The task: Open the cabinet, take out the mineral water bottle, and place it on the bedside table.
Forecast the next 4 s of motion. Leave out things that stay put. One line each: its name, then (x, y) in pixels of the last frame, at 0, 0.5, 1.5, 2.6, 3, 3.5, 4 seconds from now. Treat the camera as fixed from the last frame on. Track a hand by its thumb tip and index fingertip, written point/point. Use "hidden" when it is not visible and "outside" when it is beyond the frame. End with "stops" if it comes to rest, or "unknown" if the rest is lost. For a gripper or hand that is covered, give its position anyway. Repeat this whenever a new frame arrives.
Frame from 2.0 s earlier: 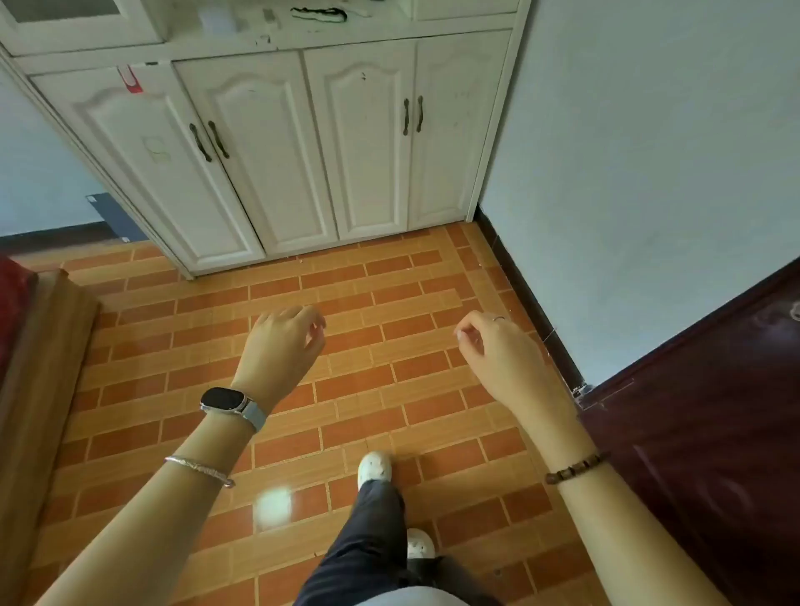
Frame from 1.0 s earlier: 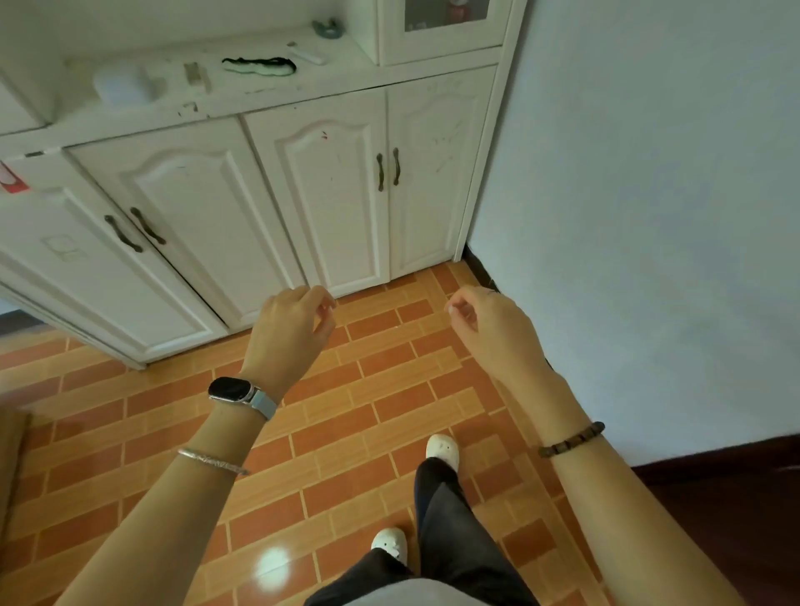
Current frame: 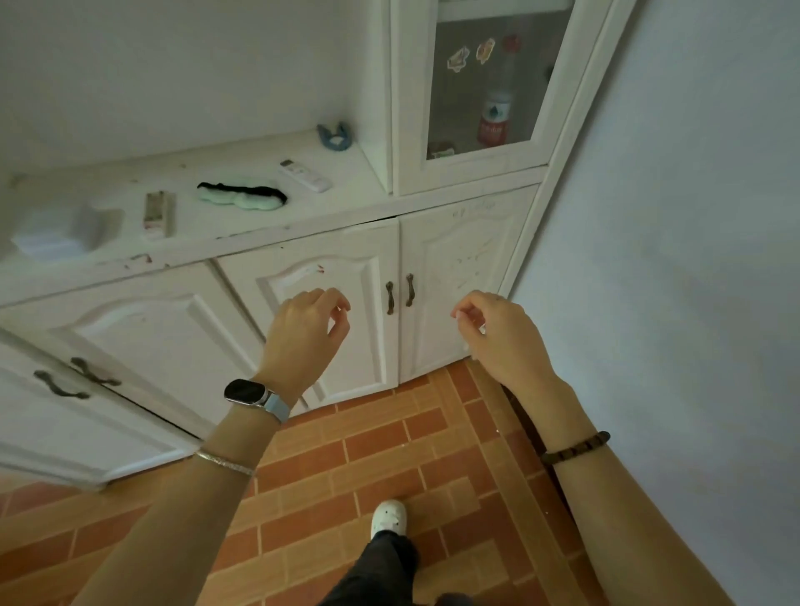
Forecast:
white glass-panel cabinet door: (491, 75) (491, 75) (491, 75) outside outside outside outside
left hand: (339, 311)/(344, 309) (358, 229)/(364, 230) outside outside outside outside outside
right hand: (462, 312)/(455, 315) (456, 233)/(450, 237) outside outside outside outside outside

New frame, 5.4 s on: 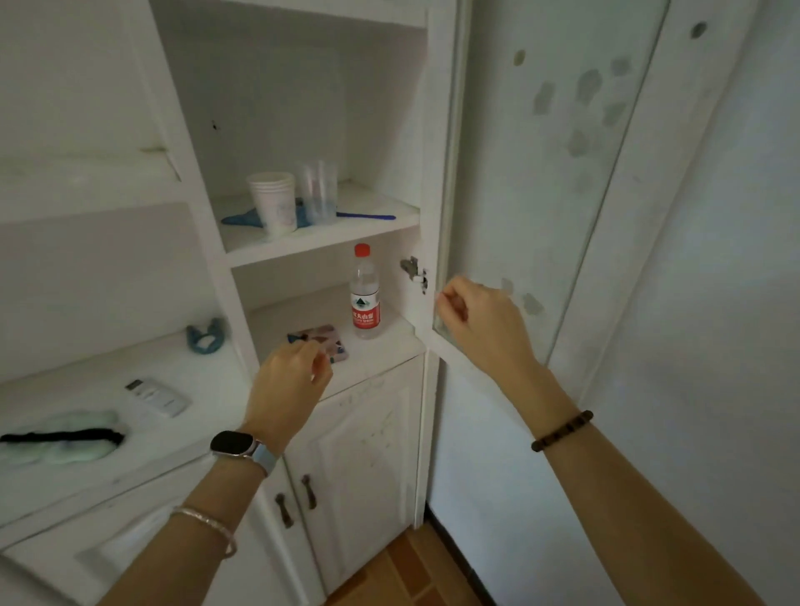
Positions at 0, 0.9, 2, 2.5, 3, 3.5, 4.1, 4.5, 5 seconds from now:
red-capped water bottle: (365, 294) (365, 294) (363, 289) (357, 329) (285, 448) outside hidden hidden hidden
left hand: (322, 360)/(316, 370) (340, 329)/(339, 316) (348, 328)/(351, 308) (348, 385)/(339, 353) (293, 537)/(271, 492) outside unknown
right hand: (443, 296)/(451, 308) (366, 289)/(384, 268) (344, 279)/(363, 270) (333, 321)/(352, 306) (251, 458)/(268, 420) outside unknown

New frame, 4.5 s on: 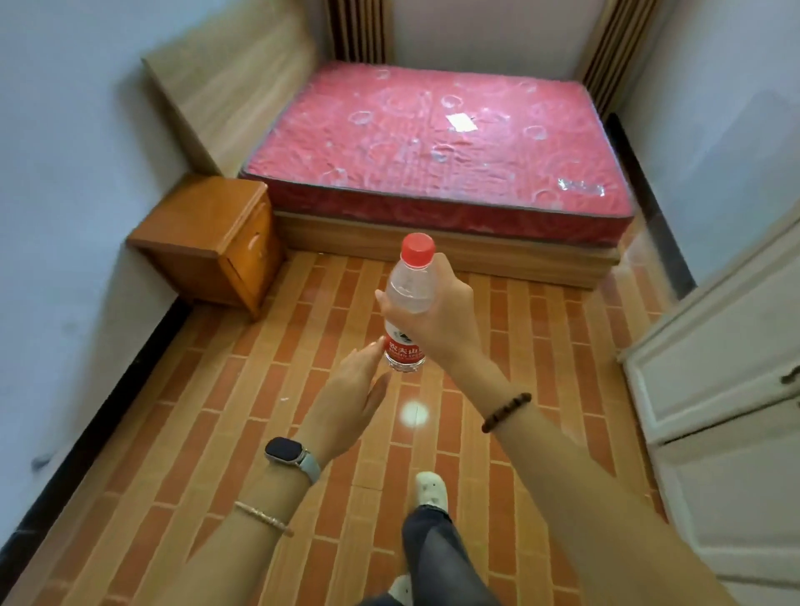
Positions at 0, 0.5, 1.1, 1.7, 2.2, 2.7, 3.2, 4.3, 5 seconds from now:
red-capped water bottle: (410, 304) (309, 202) (219, 135) (206, 80) (188, 58) (149, 52) (159, 99) (179, 157) (172, 156)
left hand: (388, 372)/(385, 333) (315, 269)/(300, 243) (233, 199)/(222, 178) (221, 136)/(210, 122) (206, 106)/(195, 99) (170, 92)/(160, 90) (170, 123)/(161, 120) (190, 177)/(184, 171) (186, 178)/(171, 163)
right hand: (378, 294)/(408, 271) (280, 199)/(295, 177) (194, 131)/(206, 114) (185, 74)/(190, 60) (170, 55)/(172, 41) (133, 53)/(136, 43) (149, 104)/(153, 96) (179, 168)/(176, 156) (177, 167)/(174, 156)

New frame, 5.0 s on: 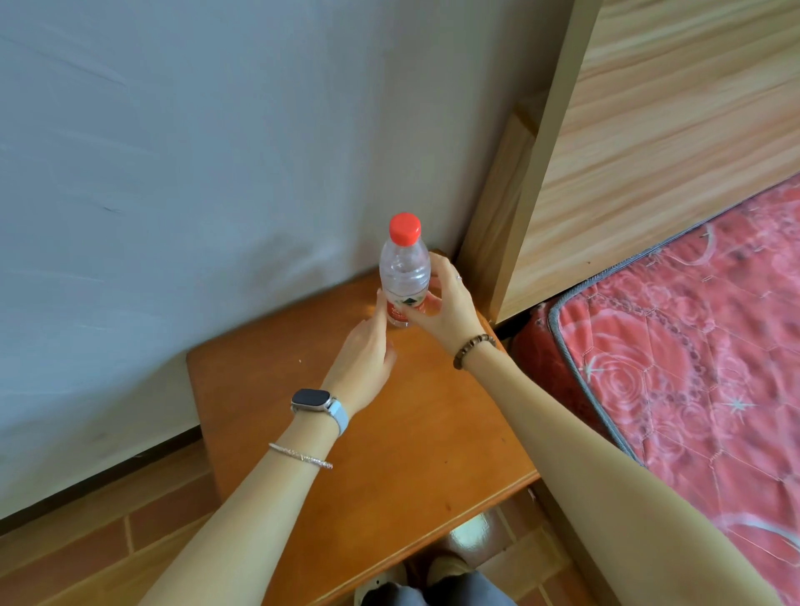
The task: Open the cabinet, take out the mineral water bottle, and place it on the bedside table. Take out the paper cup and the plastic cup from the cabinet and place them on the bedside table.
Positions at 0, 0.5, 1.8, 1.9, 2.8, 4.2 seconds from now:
red-capped water bottle: (405, 272) (407, 266) (462, 266) (462, 266) hidden hidden
left hand: (388, 343)/(389, 287) (392, 337)/(389, 281) (563, 514)/(580, 446) (673, 571)/(680, 500) unknown
right hand: (394, 304)/(416, 261) (393, 294)/(417, 259) outside outside unknown

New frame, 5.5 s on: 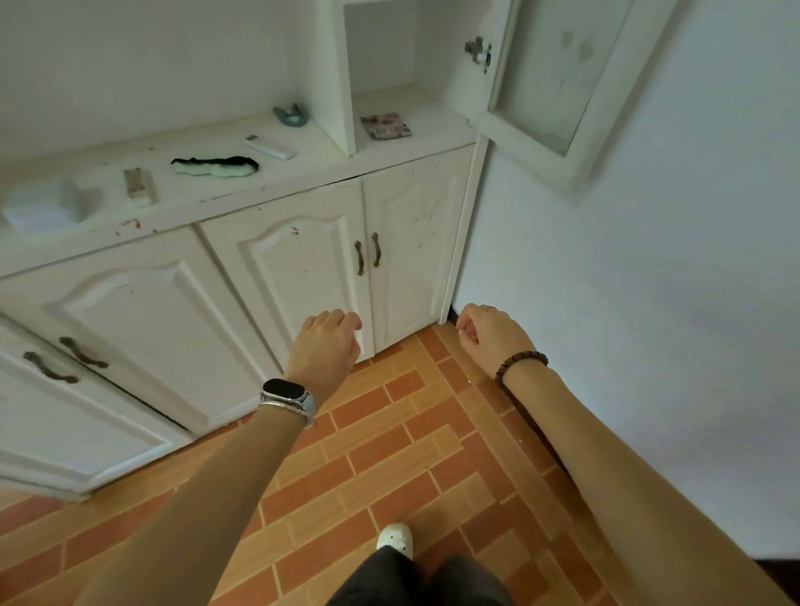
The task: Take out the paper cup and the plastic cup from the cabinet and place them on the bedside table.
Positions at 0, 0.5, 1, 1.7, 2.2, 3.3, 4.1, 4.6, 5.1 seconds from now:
stack of white paper cups: hidden hidden outside outside outside outside (323, 283) (258, 600) outside
stack of clear plastic cups: hidden hidden outside outside outside outside (362, 216) (280, 437) outside
left hand: (347, 333)/(355, 324) (364, 251)/(372, 246) (395, 158)/(399, 152) (389, 5)/outside outside outside (356, 278)/(317, 277) (304, 550)/outside outside
right hand: (467, 328)/(462, 328) (452, 248)/(451, 246) (458, 149)/(458, 147) outside outside outside (373, 238)/(352, 209) (310, 470)/(260, 431) outside

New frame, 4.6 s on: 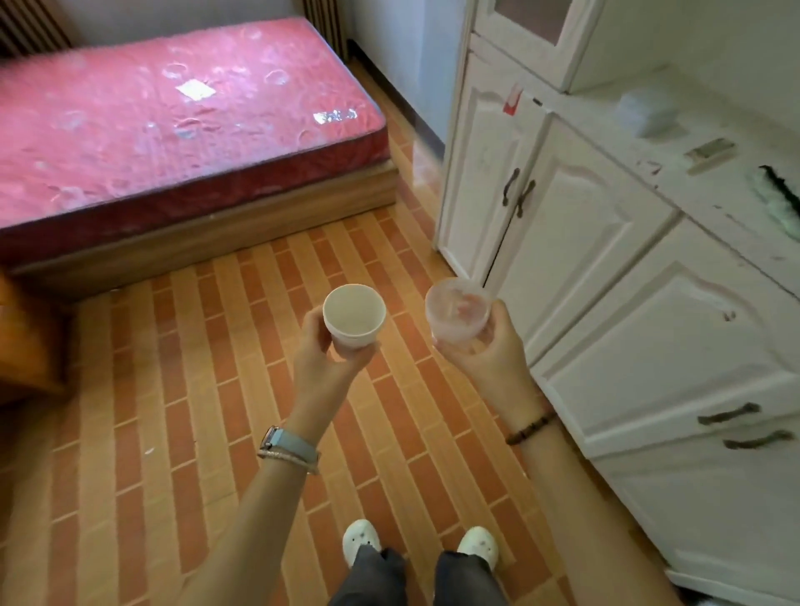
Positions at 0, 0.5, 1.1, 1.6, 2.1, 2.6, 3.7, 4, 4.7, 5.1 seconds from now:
stack of white paper cups: (354, 319) (124, 326) outside outside outside outside outside outside outside outside
stack of clear plastic cups: (456, 314) (216, 282) (83, 223) outside outside outside outside outside outside outside
left hand: (378, 344)/(346, 303) (159, 340)/(95, 313) (40, 279)/outside outside outside outside outside outside outside outside
right hand: (431, 339)/(460, 297) (195, 317)/(215, 264) (77, 248)/(77, 211) outside outside outside outside outside outside outside

